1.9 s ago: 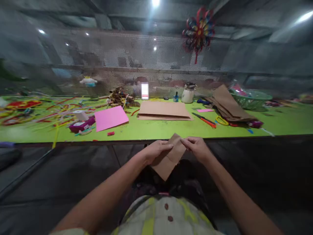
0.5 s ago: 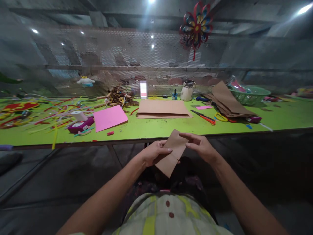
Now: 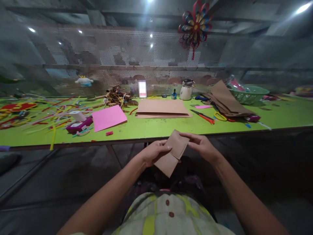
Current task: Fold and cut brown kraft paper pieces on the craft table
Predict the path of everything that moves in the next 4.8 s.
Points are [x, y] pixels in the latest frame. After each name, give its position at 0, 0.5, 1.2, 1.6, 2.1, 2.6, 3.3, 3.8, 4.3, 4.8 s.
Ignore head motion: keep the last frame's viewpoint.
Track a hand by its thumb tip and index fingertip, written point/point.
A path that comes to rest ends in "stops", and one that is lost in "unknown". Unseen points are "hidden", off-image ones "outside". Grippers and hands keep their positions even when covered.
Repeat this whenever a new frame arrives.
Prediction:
small folded brown kraft paper: [172, 154] [175, 153] [179, 157] [178, 153] [166, 130] [164, 121] [167, 122] stops
left hand: [174, 148]/[179, 144] [176, 147]/[179, 145] [182, 158]/[182, 148] [178, 157]/[181, 144] [160, 129]/[163, 128] [161, 116]/[166, 118] [160, 115]/[160, 115] [168, 134]/[168, 128] [169, 134]/[169, 127] [168, 135]/[167, 122]
right hand: [187, 144]/[180, 134] [189, 137]/[182, 133] [190, 139]/[183, 134] [191, 139]/[185, 134] [186, 144]/[185, 127] [176, 125]/[180, 129] [176, 126]/[180, 131] stops

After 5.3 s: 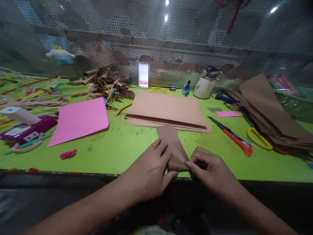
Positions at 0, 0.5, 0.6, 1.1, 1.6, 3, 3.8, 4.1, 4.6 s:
left hand: [176, 173]/[173, 157] [177, 176]/[175, 156] [176, 176]/[175, 156] [176, 175]/[175, 154] [174, 193]/[176, 160] [170, 201]/[177, 169] [172, 199]/[179, 168] [168, 198]/[176, 171] [169, 202]/[176, 168]
right hand: [188, 161]/[195, 171] [188, 163]/[194, 171] [189, 160]/[192, 164] [195, 166]/[182, 156] [197, 184]/[182, 162] [197, 191]/[188, 174] [184, 191]/[177, 173] [191, 191]/[183, 171] [184, 181]/[176, 158]

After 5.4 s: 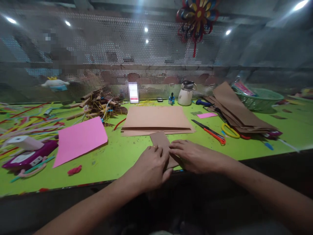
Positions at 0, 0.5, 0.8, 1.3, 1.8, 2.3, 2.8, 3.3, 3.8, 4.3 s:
small folded brown kraft paper: [164, 148] [162, 142] [163, 139] [161, 139] [160, 139] [159, 138] [160, 139] [162, 140] [161, 138] [158, 135]
left hand: [173, 169]/[171, 156] [160, 154]/[161, 155] [157, 139]/[159, 139] [156, 138]/[152, 127] [164, 154]/[166, 152] [164, 155]/[166, 152] [164, 156]/[164, 155] [158, 156]/[157, 159] [159, 146]/[163, 144] [143, 134]/[143, 133]
right hand: [179, 160]/[168, 155] [185, 154]/[170, 148] [171, 146]/[167, 139] [168, 142]/[165, 136] [168, 142]/[165, 139] [168, 148]/[162, 144] [172, 159]/[163, 148] [175, 157]/[168, 146] [169, 146]/[166, 146] [165, 140]/[162, 140]

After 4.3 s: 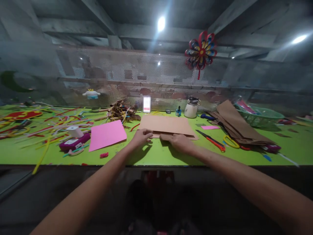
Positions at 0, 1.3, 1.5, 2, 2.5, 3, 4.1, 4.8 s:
small folded brown kraft paper: [166, 138] [178, 158] [178, 161] [176, 156] [170, 152] [167, 152] [170, 155] [172, 160]
orange-red utility knife: [213, 142] [213, 142] [213, 142] [213, 142] [210, 137] [204, 136] [195, 166] [196, 171]
left hand: [155, 134]/[155, 134] [177, 152]/[178, 150] [177, 152]/[177, 151] [176, 147]/[174, 148] [171, 143]/[169, 146] [169, 142]/[169, 144] [173, 147]/[172, 150] [173, 151]/[175, 152]
right hand: [172, 142]/[170, 143] [184, 156]/[185, 165] [185, 156]/[182, 152] [179, 156]/[180, 158] [204, 137]/[204, 139] [204, 140]/[203, 137] [203, 171]/[196, 165] [200, 176]/[190, 166]

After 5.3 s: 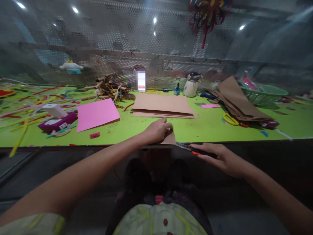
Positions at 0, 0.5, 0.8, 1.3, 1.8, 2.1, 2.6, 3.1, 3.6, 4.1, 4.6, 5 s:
small folded brown kraft paper: [168, 138] [168, 138] [168, 138] [167, 138] [168, 137] [167, 138] [168, 138] [167, 137] [165, 131] [161, 126] [167, 129] [174, 121]
orange-red utility knife: [196, 151] [192, 148] [196, 153] [192, 147] [197, 152] [186, 149] [186, 151] [181, 164] [195, 118] [196, 113] [192, 116] [205, 125]
left hand: [169, 130]/[171, 130] [169, 129]/[171, 130] [169, 129]/[172, 129] [168, 129]/[171, 130] [168, 129]/[171, 130] [168, 129]/[171, 130] [168, 130]/[172, 130] [168, 129]/[172, 129] [167, 120]/[167, 117] [165, 116]/[164, 117] [173, 116]/[174, 113] [171, 121]/[171, 120]
right hand: [200, 156]/[190, 146] [195, 153]/[186, 145] [200, 157]/[190, 147] [194, 152]/[185, 144] [198, 157]/[189, 147] [188, 154]/[179, 145] [187, 156]/[178, 147] [190, 173]/[177, 161] [197, 123]/[196, 117] [194, 122]/[192, 118] [177, 120]/[182, 124] [185, 124]/[186, 128]

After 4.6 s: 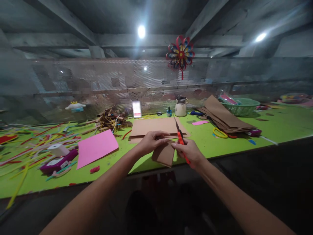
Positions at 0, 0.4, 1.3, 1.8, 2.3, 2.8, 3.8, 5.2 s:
small folded brown kraft paper: [164, 153] [168, 145] [165, 159] [175, 157] stops
orange-red utility knife: [181, 140] [191, 146] [215, 158] [205, 164] [202, 166] [199, 165] [199, 169] [194, 171]
left hand: [168, 140]/[169, 137] [166, 146]/[166, 144] [156, 161]/[164, 159] [174, 150]/[172, 151] [178, 152]/[183, 150] [178, 154]/[183, 154] stops
right hand: [171, 144]/[177, 147] [178, 146]/[180, 150] [226, 164]/[221, 154] [207, 172]/[197, 159] [204, 171]/[196, 163] [200, 169]/[192, 162] [201, 174]/[192, 166] [195, 177]/[188, 168]

